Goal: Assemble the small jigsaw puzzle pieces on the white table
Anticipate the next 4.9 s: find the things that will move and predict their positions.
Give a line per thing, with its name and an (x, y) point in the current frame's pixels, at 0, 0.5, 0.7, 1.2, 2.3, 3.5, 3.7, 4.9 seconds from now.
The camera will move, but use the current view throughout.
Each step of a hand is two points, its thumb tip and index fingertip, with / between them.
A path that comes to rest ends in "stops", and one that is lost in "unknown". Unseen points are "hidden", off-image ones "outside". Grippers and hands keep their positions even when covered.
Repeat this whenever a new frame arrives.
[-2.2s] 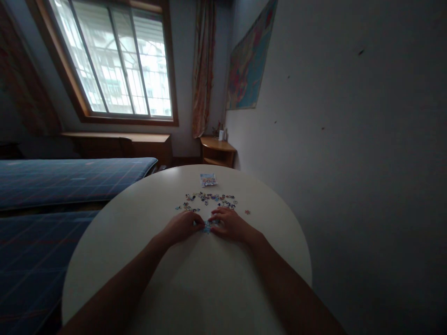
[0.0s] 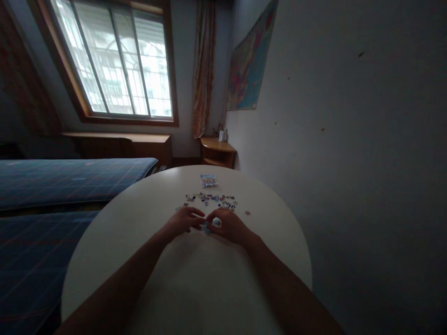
left hand: (207, 221)/(204, 219) (200, 227)/(200, 230) (200, 227)/(200, 230) (199, 228)/(200, 231) (200, 227)/(198, 214) (195, 215)/(197, 211) (193, 211)/(195, 211) (192, 216)/(194, 207)
right hand: (208, 227)/(207, 222) (209, 229)/(204, 229) (210, 228)/(205, 229) (211, 229)/(205, 231) (222, 218)/(214, 216) (225, 210)/(222, 204) (221, 214)/(218, 208) (222, 213)/(218, 208)

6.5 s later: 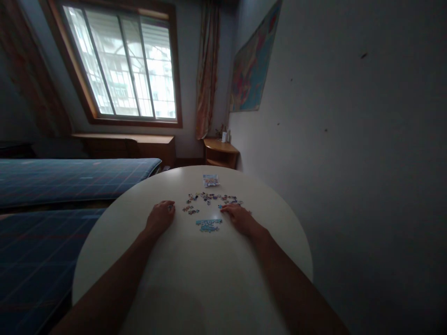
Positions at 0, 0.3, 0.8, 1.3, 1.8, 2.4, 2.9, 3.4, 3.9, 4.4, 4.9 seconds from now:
small multicolored jigsaw piece: (225, 196) (225, 196) (225, 196) (225, 196) (225, 196) (225, 196) (219, 195) (211, 196) (204, 208) (204, 221) (203, 224)
small light blue jigsaw piece: (173, 206) (175, 206) (180, 207) (182, 207) (183, 205) (186, 207) (187, 207) (187, 206) hidden hidden hidden
left hand: (174, 206)/(175, 204) (175, 209)/(176, 204) (177, 211)/(181, 207) (179, 211)/(183, 206) (179, 211)/(184, 206) (184, 208)/(186, 207) (186, 208)/(187, 208) (186, 208)/(187, 208) (200, 209)/(202, 209) (196, 219)/(195, 223) (194, 225)/(196, 227)
right hand: (229, 213)/(220, 211) (230, 214)/(220, 211) (229, 213)/(219, 212) (230, 214)/(220, 212) (229, 214)/(220, 212) (222, 196)/(222, 195) (222, 198)/(220, 198) (216, 200)/(213, 197) (205, 210)/(206, 208) (208, 223)/(204, 220) (208, 229)/(204, 225)

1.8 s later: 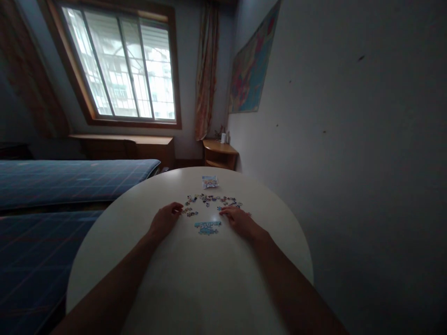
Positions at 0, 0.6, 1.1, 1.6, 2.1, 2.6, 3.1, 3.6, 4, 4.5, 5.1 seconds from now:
small multicolored jigsaw piece: (224, 198) (224, 198) (218, 196) (210, 198) (203, 211) (203, 224) (202, 227) stops
left hand: (178, 213)/(182, 208) (182, 210)/(185, 209) (185, 210)/(186, 210) (185, 210)/(186, 210) (199, 212)/(201, 211) (194, 221)/(194, 225) (193, 227)/(195, 230) (193, 228)/(193, 230) (193, 233)/(193, 231) stops
right hand: (228, 216)/(219, 214) (221, 198)/(221, 196) (221, 200)/(219, 200) (215, 202)/(212, 199) (204, 212)/(205, 210) (207, 226)/(203, 222) (207, 232)/(203, 228) stops

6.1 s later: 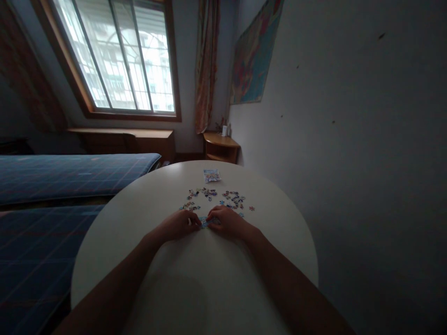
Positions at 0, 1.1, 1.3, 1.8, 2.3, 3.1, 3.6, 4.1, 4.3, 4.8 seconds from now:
small light blue jigsaw piece: (182, 208) (182, 208) (182, 208) (182, 208) (180, 208) (189, 205) (208, 211) (221, 217) stops
left hand: (199, 228)/(200, 228) (182, 208)/(182, 208) (181, 207)/(182, 208) (172, 205)/(175, 204) (178, 208)/(179, 208) (187, 206)/(189, 205) (205, 212)/(206, 212) (212, 231)/(220, 224) stops
right hand: (210, 226)/(207, 223) (227, 212)/(224, 207) (232, 210)/(227, 207) (238, 206)/(231, 204) (238, 205)/(233, 203) (234, 205)/(230, 203) (211, 214)/(208, 212) (225, 218)/(223, 218) stops

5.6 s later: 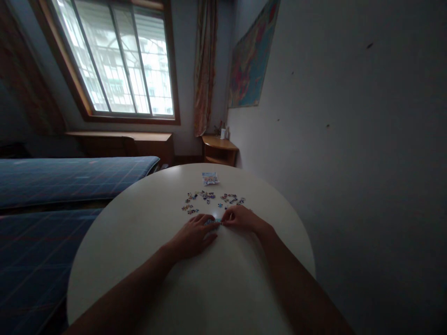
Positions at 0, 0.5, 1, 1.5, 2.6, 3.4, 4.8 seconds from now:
small patterned jigsaw piece: hidden hidden hidden hidden hidden (201, 205) (198, 222)
left hand: (216, 236)/(223, 225) (215, 236)/(221, 226) (215, 236)/(220, 226) (213, 235)/(220, 227) (199, 221)/(202, 218) (198, 208)/(202, 206) (195, 223)/(195, 225)
right hand: (225, 224)/(223, 223) (225, 223)/(223, 223) (240, 213)/(238, 208) (243, 212)/(239, 210) (228, 201)/(227, 200) (228, 207)/(226, 204) (204, 226)/(201, 223)

